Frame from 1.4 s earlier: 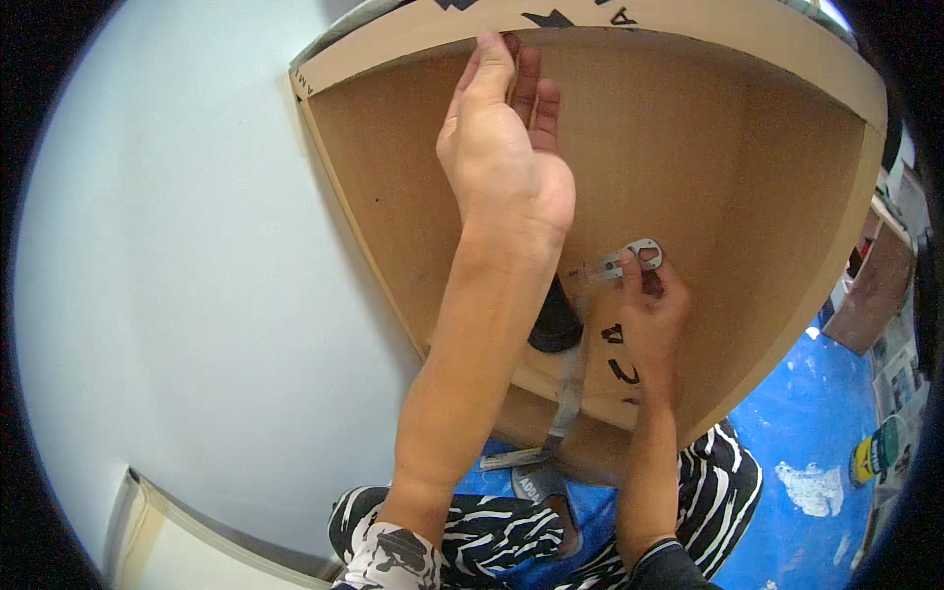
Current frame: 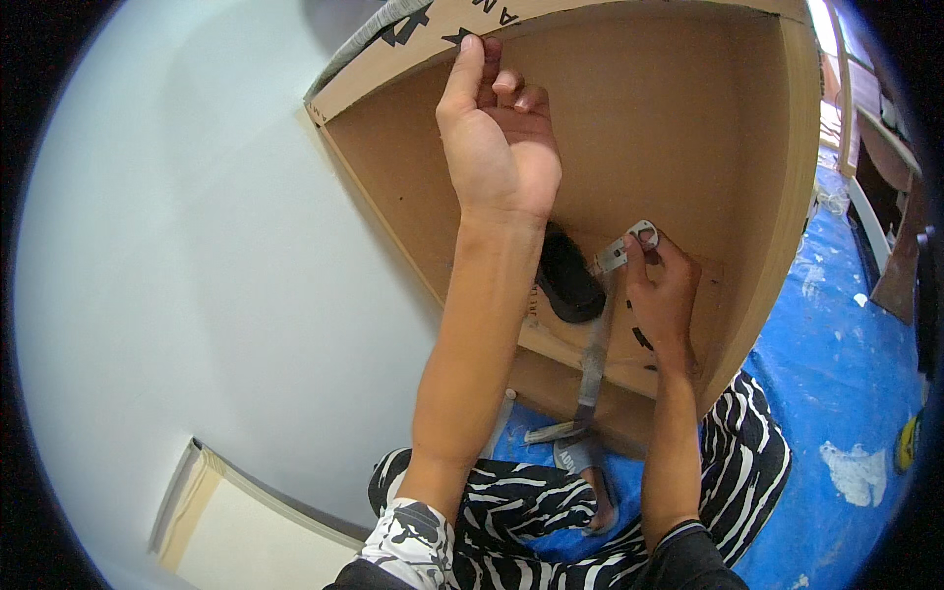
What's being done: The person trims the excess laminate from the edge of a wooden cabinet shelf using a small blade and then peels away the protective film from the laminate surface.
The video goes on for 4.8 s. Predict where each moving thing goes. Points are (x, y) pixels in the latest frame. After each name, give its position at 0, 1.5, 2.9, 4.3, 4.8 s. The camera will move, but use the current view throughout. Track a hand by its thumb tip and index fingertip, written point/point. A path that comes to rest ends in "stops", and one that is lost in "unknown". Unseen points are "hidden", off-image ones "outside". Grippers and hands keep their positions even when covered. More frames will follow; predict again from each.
left hand: (465, 42)/(477, 47) (500, 19)/(520, 25) (503, 31)/(506, 40) (504, 65)/(514, 57) (470, 45)/(484, 39)

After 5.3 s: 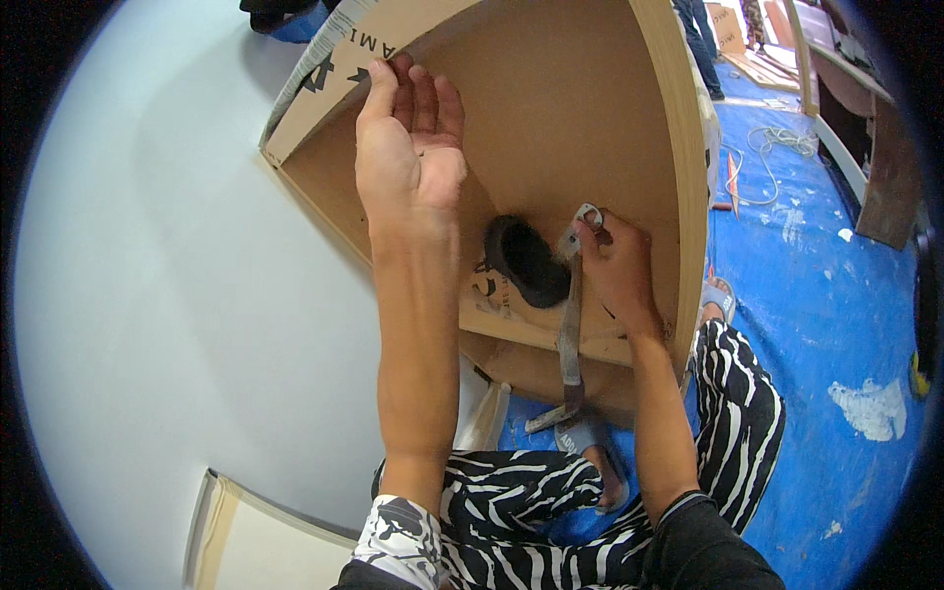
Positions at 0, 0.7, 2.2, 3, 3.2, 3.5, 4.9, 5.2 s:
silver utility knife: (578, 232) (571, 235) (564, 246) (558, 246) (557, 249) (561, 247) (576, 242) (581, 242)
left hand: (372, 65)/(386, 64) (370, 79)/(385, 74) (395, 57)/(405, 49) (393, 66)/(416, 86) (413, 33)/(439, 31) (428, 18)/(439, 23) (497, 19)/(532, 19) outside

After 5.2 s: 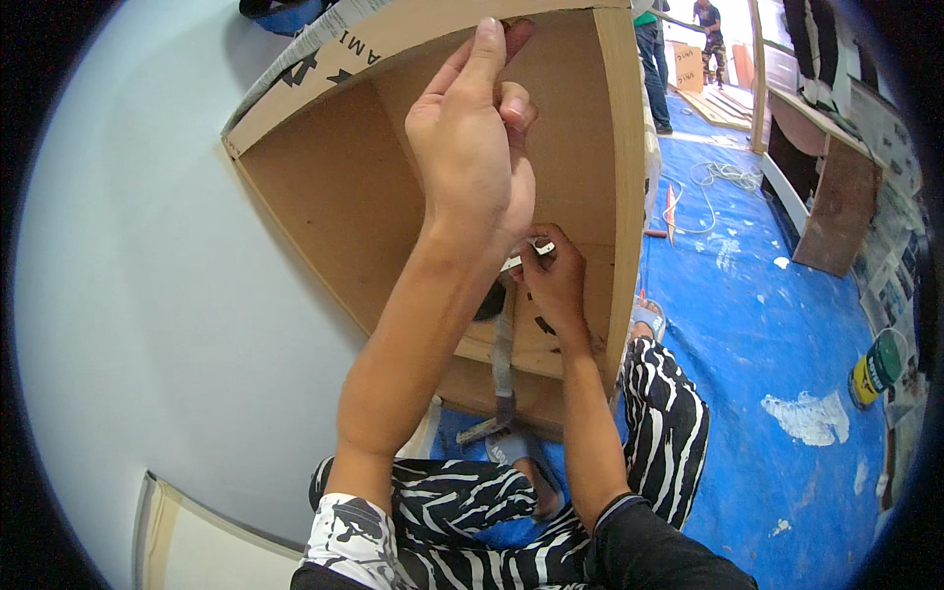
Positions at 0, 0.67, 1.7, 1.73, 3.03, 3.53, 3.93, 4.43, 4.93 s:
silver utility knife: (516, 260) (535, 252) hidden hidden (472, 282) (483, 279) hidden hidden hidden
left hand: (490, 32)/(509, 26) (481, 49)/(493, 50) (554, 34)/(579, 37) (563, 30)/(586, 31) (577, 10)/(607, 26) (622, 20)/(640, 30) (586, 2)/(611, 6) (558, 7)/(582, 25) (551, 8)/(561, 21)
right hand: (524, 246)/(525, 236) (519, 246)/(520, 236) (522, 246)/(523, 237) (523, 246)/(524, 238) (507, 254)/(518, 241) stops

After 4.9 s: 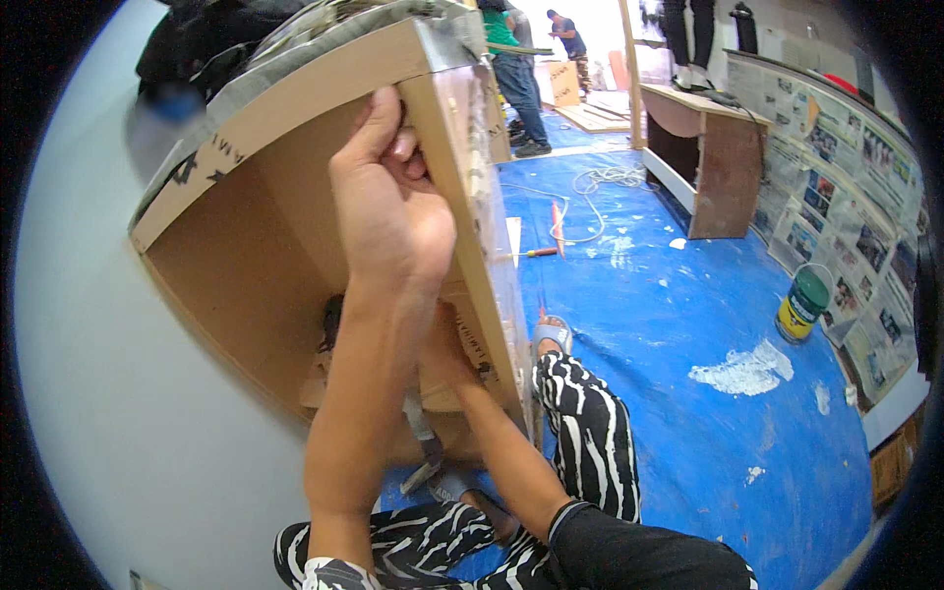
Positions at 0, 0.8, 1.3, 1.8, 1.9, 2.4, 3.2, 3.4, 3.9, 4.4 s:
silver utility knife: hidden hidden hidden hidden hidden (399, 327) (416, 290) stops
left hand: (380, 85)/(389, 95) (391, 114)/(413, 105) (392, 94)/(407, 87) (396, 87)/(402, 90) (391, 88)/(403, 97) (491, 312)/(486, 311) (219, 196)/(230, 183) (196, 172)/(220, 162) (208, 160)/(217, 155) (207, 171)/(210, 170)
right hand: (400, 311)/(400, 299) (400, 306)/(402, 295) (403, 309)/(403, 300) (402, 303)/(407, 288) (401, 304)/(405, 291) (422, 304)/(427, 289) (439, 286)/(443, 276) (440, 287)/(445, 276) (438, 285)/(442, 278) (434, 290)/(437, 283)

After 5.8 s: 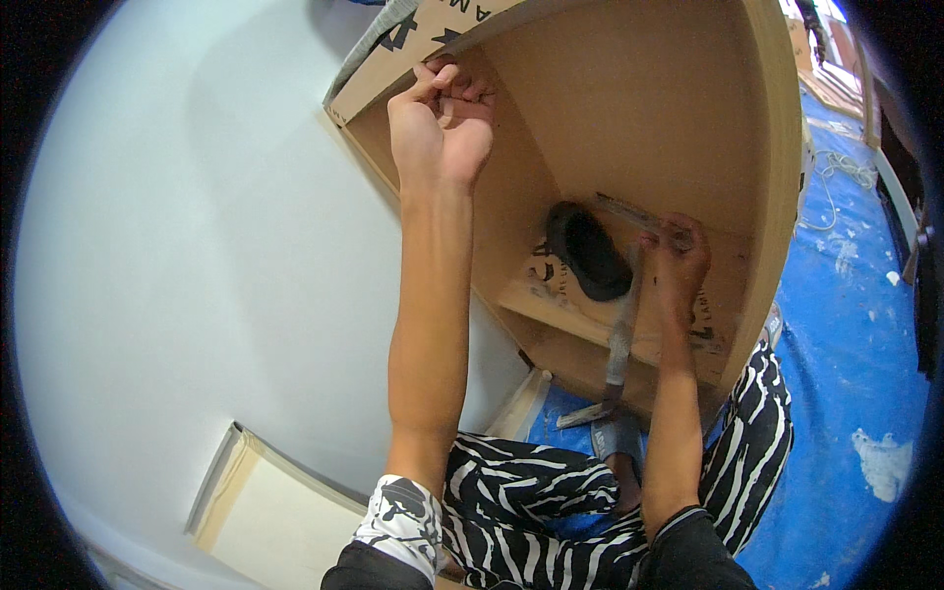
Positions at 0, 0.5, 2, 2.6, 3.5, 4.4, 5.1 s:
left hand: (439, 74)/(425, 67) (420, 75)/(421, 76) (414, 76)/(412, 59) (420, 73)/(420, 65) (412, 101)/(414, 86) (398, 68)/(410, 62) (395, 81)/(415, 73)

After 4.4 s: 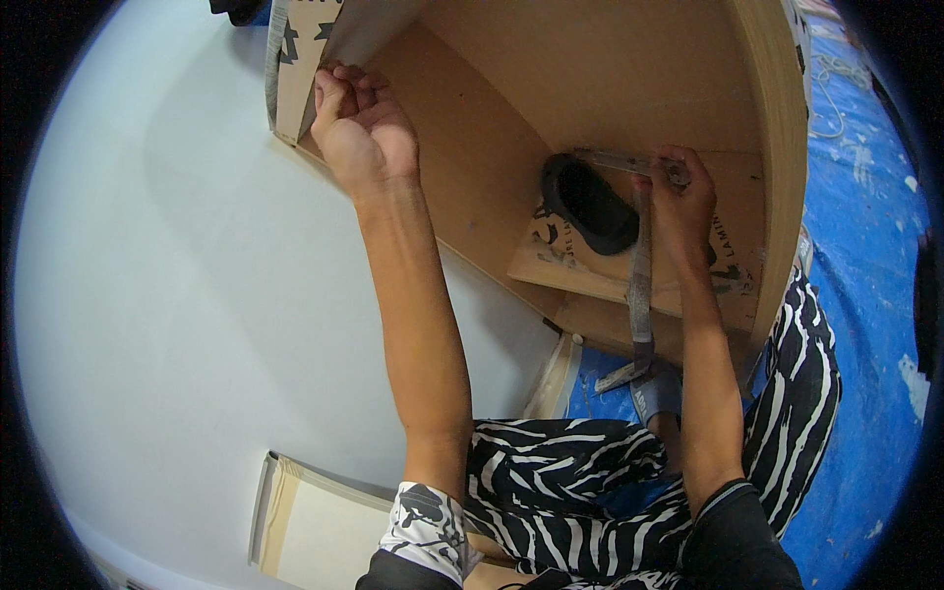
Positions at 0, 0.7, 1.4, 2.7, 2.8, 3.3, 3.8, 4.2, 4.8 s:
left hand: (311, 78)/(323, 66) (315, 90)/(335, 75) (354, 107)/(357, 100) (332, 76)/(334, 68) (333, 74)/(333, 69) (332, 80)/(319, 77) (331, 72)/(315, 67) (340, 90)/(323, 86) (333, 83)/(321, 77)

